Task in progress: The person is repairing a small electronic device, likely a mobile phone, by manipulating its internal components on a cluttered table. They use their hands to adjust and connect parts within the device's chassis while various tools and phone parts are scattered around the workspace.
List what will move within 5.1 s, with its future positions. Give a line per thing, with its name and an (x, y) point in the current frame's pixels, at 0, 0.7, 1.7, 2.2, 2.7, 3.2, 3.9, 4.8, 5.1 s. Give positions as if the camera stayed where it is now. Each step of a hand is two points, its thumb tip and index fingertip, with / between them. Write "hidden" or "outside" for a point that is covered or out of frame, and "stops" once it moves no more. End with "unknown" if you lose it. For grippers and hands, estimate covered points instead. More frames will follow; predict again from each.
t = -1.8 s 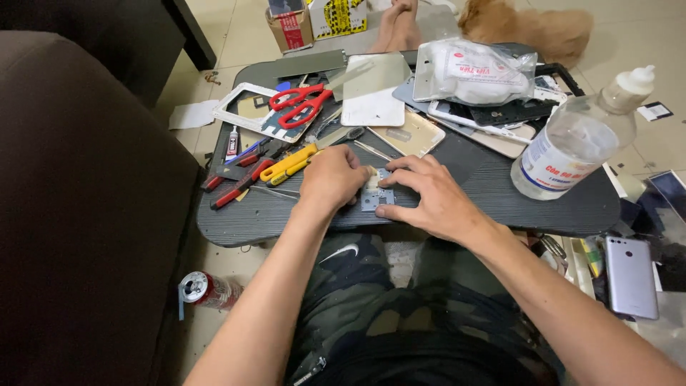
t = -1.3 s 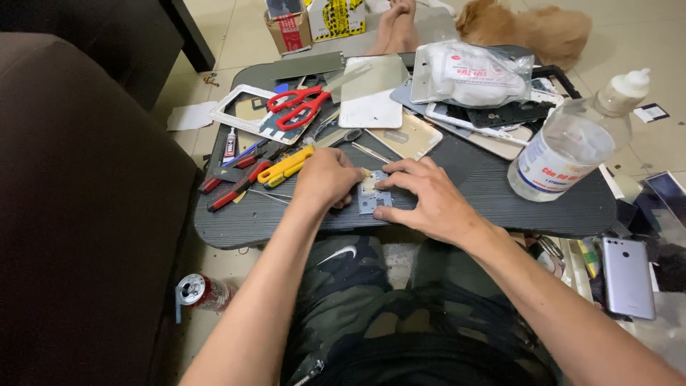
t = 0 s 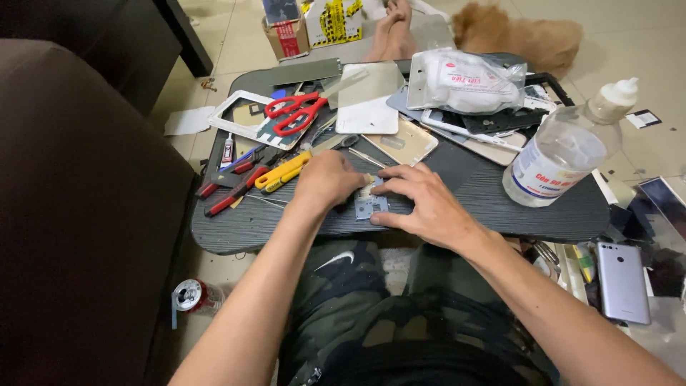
small blue phone circuit board: (371, 199) (372, 197) (367, 183) (370, 184) (371, 184) (373, 184) (370, 182) stops
small gold metal shield: (367, 179) (366, 188) (355, 178) (350, 173) (352, 163) (363, 177) hidden hidden hidden
left hand: (363, 182)/(354, 183) (361, 191)/(356, 191) (354, 187)/(360, 177) (340, 197)/(349, 182) (347, 196)/(355, 170) (355, 186)/(362, 174) (354, 199)/(369, 178) (372, 200)/(370, 180) (370, 200)/(372, 190)
right hand: (372, 222)/(373, 193) (373, 220)/(382, 185) (391, 191)/(382, 179) (374, 202)/(385, 178) stops

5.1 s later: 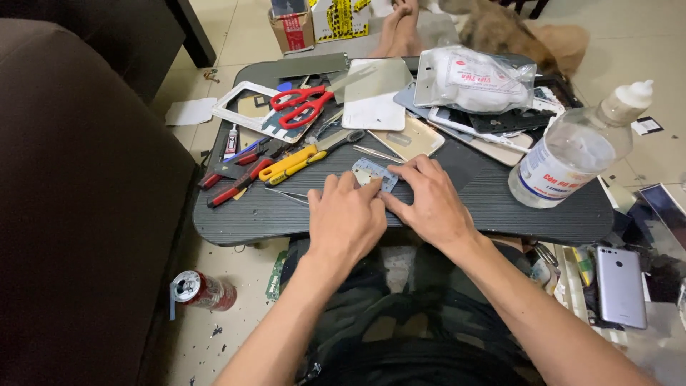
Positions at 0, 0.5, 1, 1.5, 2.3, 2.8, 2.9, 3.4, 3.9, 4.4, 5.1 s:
curved metal tweezers: (289, 196) (289, 196) (289, 196) (289, 196) (289, 196) (289, 196) (289, 196) (289, 196) (289, 196) (289, 196) (325, 190)
left hand: (375, 196)/(376, 185) (361, 185)/(368, 178) (366, 182)/(361, 174) (363, 175)/(361, 174) (369, 185)/(372, 183) (371, 187)/(372, 184) (371, 186)/(372, 185) (362, 179)/(362, 177) (371, 186)/(370, 186) (320, 162)/(319, 157) (352, 177)/(352, 174)

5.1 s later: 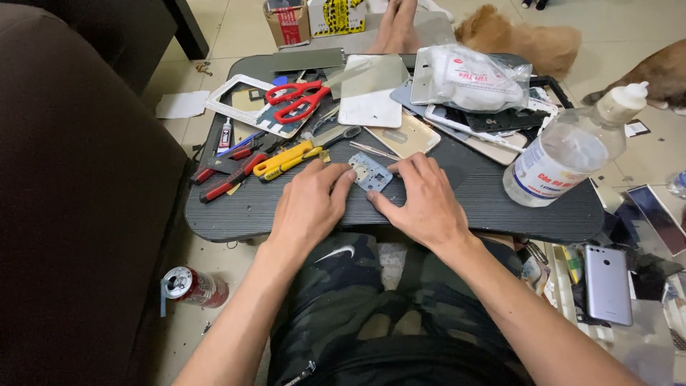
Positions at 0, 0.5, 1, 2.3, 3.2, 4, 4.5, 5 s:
curved metal tweezers: (326, 184) (350, 180) stops
left hand: (350, 173)/(350, 170) (351, 181)/(349, 178) (352, 181)/(350, 180) stops

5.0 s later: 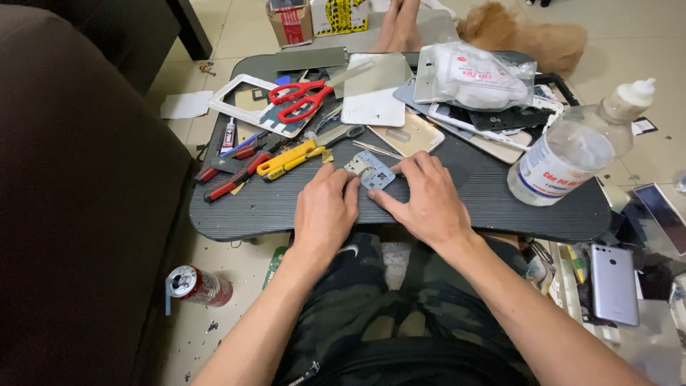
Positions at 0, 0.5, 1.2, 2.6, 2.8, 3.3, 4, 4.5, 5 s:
curved metal tweezers: (356, 177) (358, 177) (356, 177) (358, 174) (360, 179) (366, 182) (367, 187) (372, 184) (373, 184)
left hand: (356, 181)/(354, 183) (358, 182)/(355, 182) (357, 182)/(353, 183) (356, 178)/(354, 179) (362, 183)/(360, 183) (364, 186)/(362, 187) stops

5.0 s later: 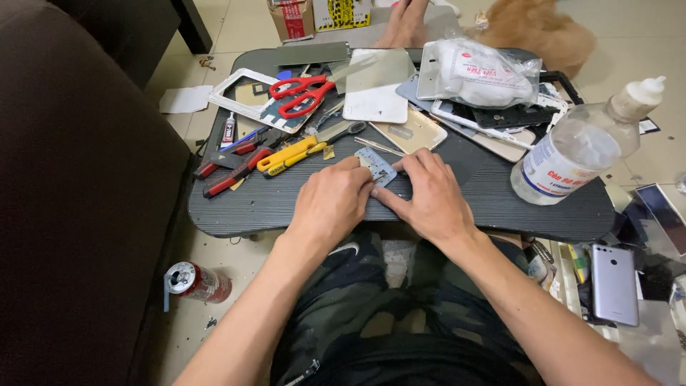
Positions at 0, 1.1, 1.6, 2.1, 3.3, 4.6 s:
curved metal tweezers: (375, 182) (378, 177) hidden hidden hidden (352, 176)
left hand: (366, 185)/(368, 186) (370, 187)/(368, 190) (371, 188)/(368, 190) (370, 188)/(369, 187) (373, 185)/(370, 187) (343, 185)/(350, 179)

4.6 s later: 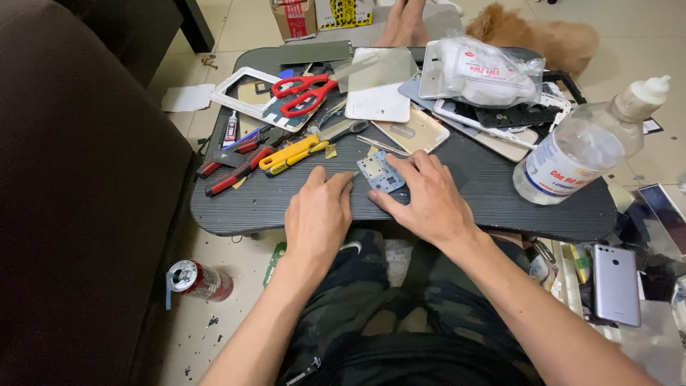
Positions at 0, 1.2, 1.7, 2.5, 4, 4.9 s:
small blue phone circuit board: (381, 173) (381, 175) (393, 166) (383, 198) (396, 165) (398, 164)
curved metal tweezers: (354, 176) (354, 173) (343, 171) (334, 174) (354, 177) (357, 176)
left hand: (345, 185)/(351, 178) (347, 179)/(351, 174) (342, 172)/(344, 163) (340, 173)/(336, 165) (355, 188)/(352, 174) (347, 152)/(353, 146)
right hand: (375, 193)/(389, 160) (376, 196)/(387, 161) (391, 192)/(405, 151) (373, 207)/(386, 169) (396, 176)/(406, 179) (400, 170)/(408, 174)

